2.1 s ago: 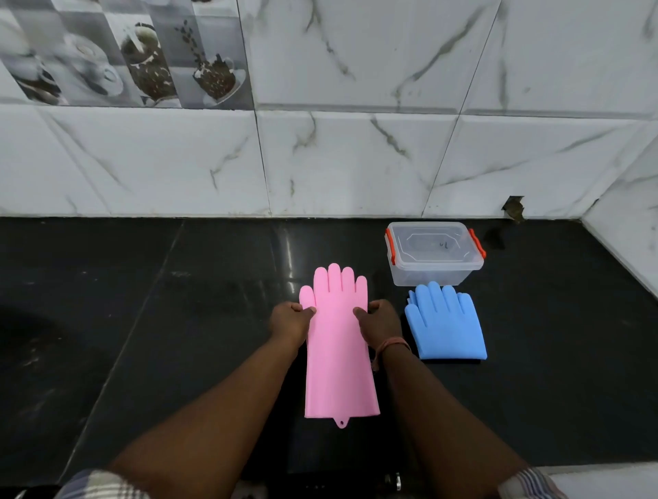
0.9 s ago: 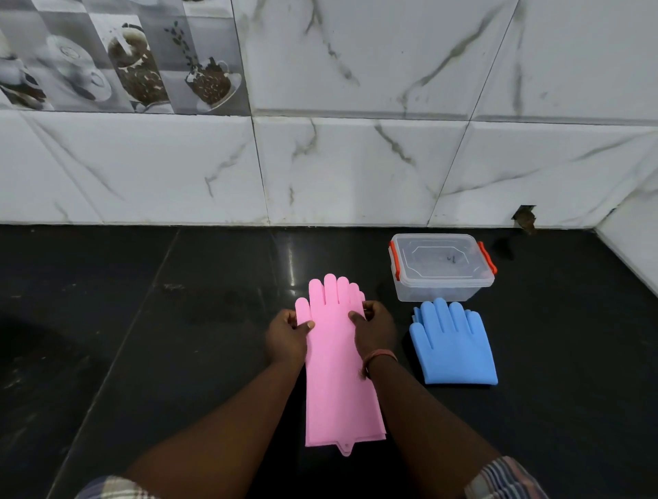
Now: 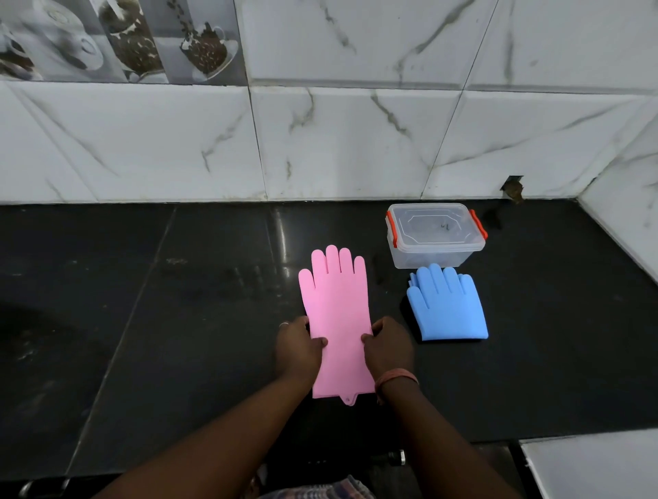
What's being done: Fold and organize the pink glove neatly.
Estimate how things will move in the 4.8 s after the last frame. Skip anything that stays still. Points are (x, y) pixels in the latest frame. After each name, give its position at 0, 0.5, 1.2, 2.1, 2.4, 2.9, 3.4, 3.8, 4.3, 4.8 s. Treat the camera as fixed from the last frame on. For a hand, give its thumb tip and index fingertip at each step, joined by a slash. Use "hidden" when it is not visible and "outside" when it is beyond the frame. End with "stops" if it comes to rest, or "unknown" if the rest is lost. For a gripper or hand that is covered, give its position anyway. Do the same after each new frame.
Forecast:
pink rubber gloves: (339, 325) (340, 324) (336, 327) (335, 289) (331, 285) (331, 285) (333, 290) stops
left hand: (318, 337)/(315, 328) (321, 325)/(317, 327) (295, 329)/(316, 315) (306, 301)/(304, 307) (304, 308)/(296, 307) (316, 275)/(306, 284) (311, 276)/(305, 276) (316, 275)/(321, 267) (309, 263)/(308, 280) (300, 264)/(300, 280)
right hand: (365, 334)/(370, 333) (362, 315)/(366, 323) (375, 331)/(358, 319) (361, 295)/(363, 308) (355, 287)/(362, 299) (344, 279)/(354, 284) (349, 273)/(360, 261) (344, 261)/(342, 256) (340, 263)/(344, 263) (342, 259)/(346, 270)

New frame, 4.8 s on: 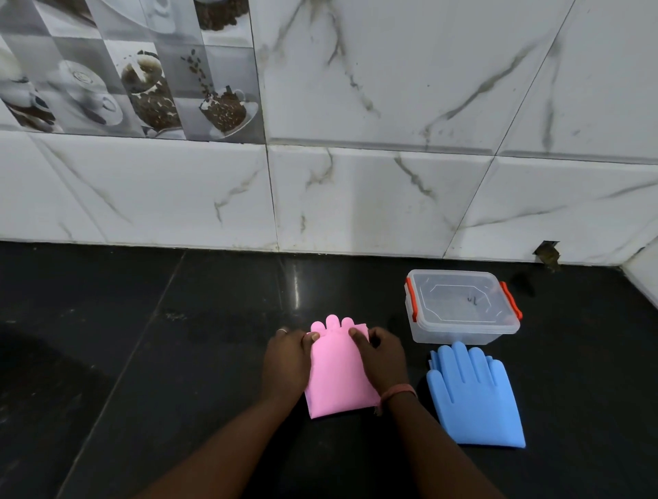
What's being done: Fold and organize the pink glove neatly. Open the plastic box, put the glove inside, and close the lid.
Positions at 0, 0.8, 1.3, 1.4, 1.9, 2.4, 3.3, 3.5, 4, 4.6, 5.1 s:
pink rubber gloves: (338, 370) (333, 351) (325, 361) (327, 364) (328, 370) (324, 382) (376, 383) (392, 380) stops
clear plastic box with orange latches: (460, 314) (460, 314) (460, 314) (460, 314) (460, 314) (460, 314) (460, 314) (459, 316) (374, 305) (269, 394) (275, 409)
clear plastic lid: (462, 299) (462, 299) (462, 299) (462, 299) (462, 299) (462, 299) (462, 299) (463, 302) (376, 297) (266, 384) (271, 399)
left hand: (307, 335)/(306, 354) (323, 350)/(324, 331) (287, 387)/(308, 376) (276, 390)/(303, 378) (297, 359)/(292, 364) (297, 379)/(296, 375) (371, 383)/(347, 365) (364, 355)/(348, 340) (321, 289)/(342, 303) (208, 362)/(215, 373) (204, 370)/(215, 388)
right hand: (354, 331)/(358, 345) (343, 338)/(349, 326) (357, 399)/(344, 388) (366, 389)/(354, 381) (363, 368)/(359, 375) (344, 385)/(351, 384) (403, 359)/(418, 363) (449, 318)/(461, 344) (369, 333)/(372, 326) (326, 363)/(329, 371) (345, 401)/(334, 414)

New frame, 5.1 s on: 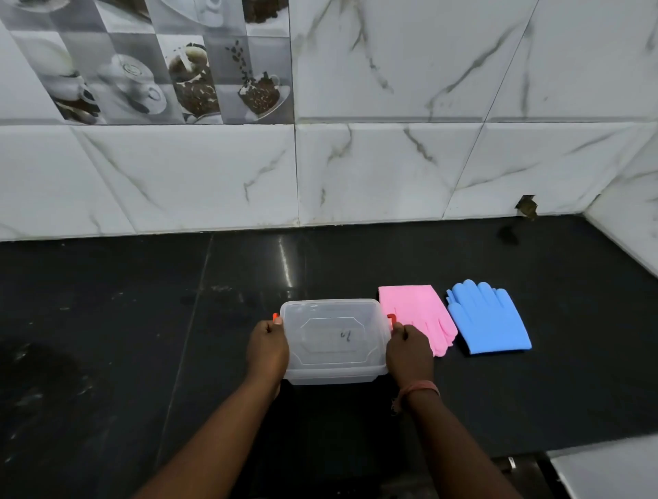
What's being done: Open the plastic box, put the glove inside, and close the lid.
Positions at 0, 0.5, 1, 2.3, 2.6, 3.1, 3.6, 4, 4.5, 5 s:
pink rubber gloves: (417, 316) (417, 316) (417, 316) (412, 322) (417, 323) (362, 255) (338, 332) (337, 333) (342, 336) (338, 353)
clear plastic lid: (333, 335) (339, 340) (334, 340) (350, 263) stops
left hand: (277, 315)/(285, 331) (274, 324)/(291, 333) (302, 349)/(311, 345) (311, 287)/(318, 284) (324, 284)/(332, 279) (346, 257)/(339, 260) (321, 319)/(313, 309) (323, 321)/(305, 315) (334, 346)/(340, 320) (338, 353)/(342, 317)
right hand: (396, 327)/(388, 338) (396, 321)/(403, 309) (337, 377)/(325, 305) (414, 306)/(397, 288) (421, 304)/(411, 296) (385, 247)/(374, 234) (356, 333)/(367, 318) (358, 330)/(368, 311) (356, 335)/(367, 317) (341, 335)/(346, 319)

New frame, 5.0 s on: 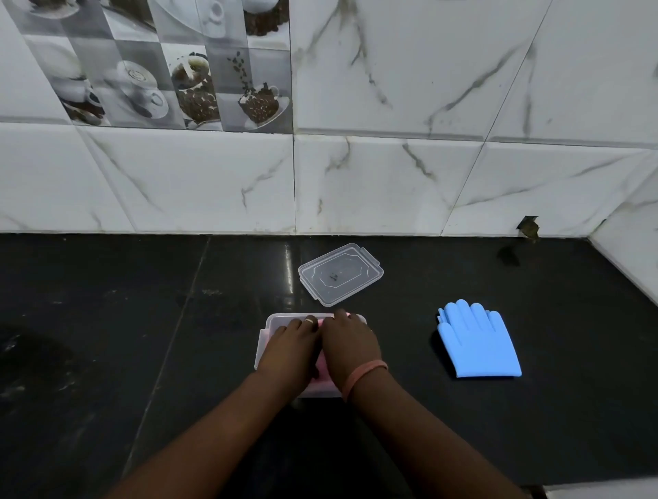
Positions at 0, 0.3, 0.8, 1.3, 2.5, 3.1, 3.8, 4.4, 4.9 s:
pink rubber gloves: (321, 364) (323, 360) (324, 359) (321, 360) (307, 376) stops
blue rubber gloves: (478, 342) (478, 342) (478, 342) (478, 342) (474, 335) (459, 321) (335, 328) (323, 342) (316, 345)
left hand: (318, 365)/(325, 328) (313, 371)/(327, 333) (315, 369)/(323, 336) (309, 372)/(321, 326) (468, 340)/(466, 343) (464, 307)/(457, 303) (332, 307)/(337, 308) (301, 355)/(286, 295) (298, 360)/(297, 304)
right hand: (321, 347)/(327, 331) (341, 344)/(348, 340) (343, 357)/(343, 346) (336, 360)/(344, 356) (468, 338)/(523, 338) (491, 308)/(468, 305) (356, 306)/(344, 297) (339, 339)/(347, 329) (332, 363)/(335, 317)

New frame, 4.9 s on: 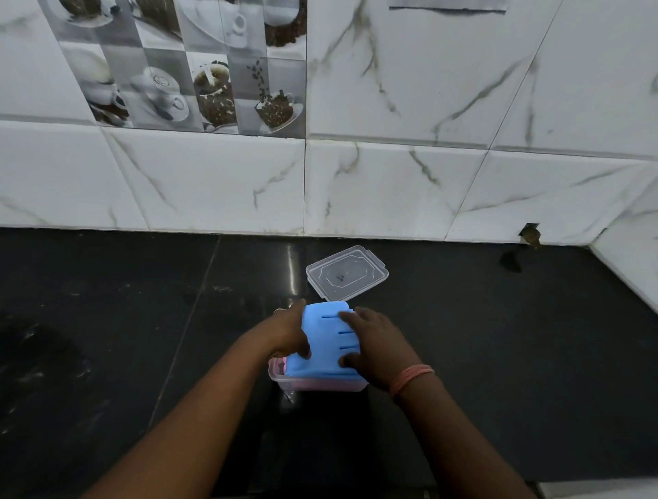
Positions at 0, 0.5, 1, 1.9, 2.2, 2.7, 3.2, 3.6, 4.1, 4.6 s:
blue rubber gloves: (324, 342) (325, 345) (319, 351) (324, 346) (324, 346) (326, 350) (330, 352) (330, 352) (330, 352) (356, 318)
clear plastic box with orange latches: (321, 357) (321, 357) (321, 357) (321, 357) (321, 357) (321, 357) (321, 357) (321, 357) (321, 357) (358, 320)
clear plastic lid: (347, 274) (347, 274) (347, 274) (347, 274) (347, 274) (347, 274) (348, 272) (348, 268) (348, 246) (355, 318)
left hand: (307, 355)/(306, 301) (301, 351)/(315, 322) (295, 357)/(310, 318) (298, 351)/(305, 326) (300, 361)/(302, 312) (304, 355)/(303, 325) (321, 299)/(323, 301) (288, 301)/(280, 313) (307, 283)/(303, 301) (320, 308)/(307, 293)
right hand: (340, 357)/(343, 314) (336, 362)/(328, 335) (327, 357)/(320, 320) (336, 360)/(331, 333) (346, 353)/(344, 332) (348, 366)/(347, 343) (335, 295)/(341, 291) (326, 288)/(331, 279) (384, 250)/(390, 249) (405, 310)/(404, 315)

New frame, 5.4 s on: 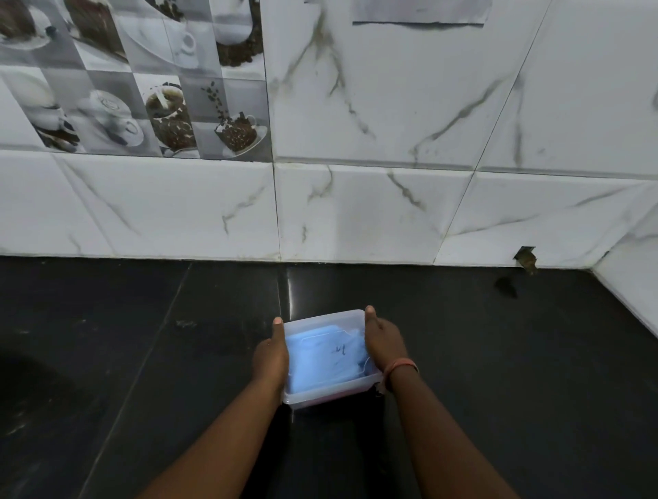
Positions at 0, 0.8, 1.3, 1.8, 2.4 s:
blue rubber gloves: (328, 357) (321, 353) (323, 351) (319, 349) (341, 318)
clear plastic box with orange latches: (329, 363) (323, 356) (322, 355) (321, 353) (343, 321)
clear plastic lid: (329, 353) (322, 348) (322, 346) (320, 346) (343, 314)
left hand: (278, 319)/(290, 345) (289, 311)/(280, 345) (293, 334)/(281, 345) (282, 352)/(266, 328) (304, 304)/(311, 304)
right hand: (368, 307)/(358, 331) (361, 310)/(372, 328) (369, 314)/(369, 328) (367, 314)/(366, 329) (388, 312)/(386, 321)

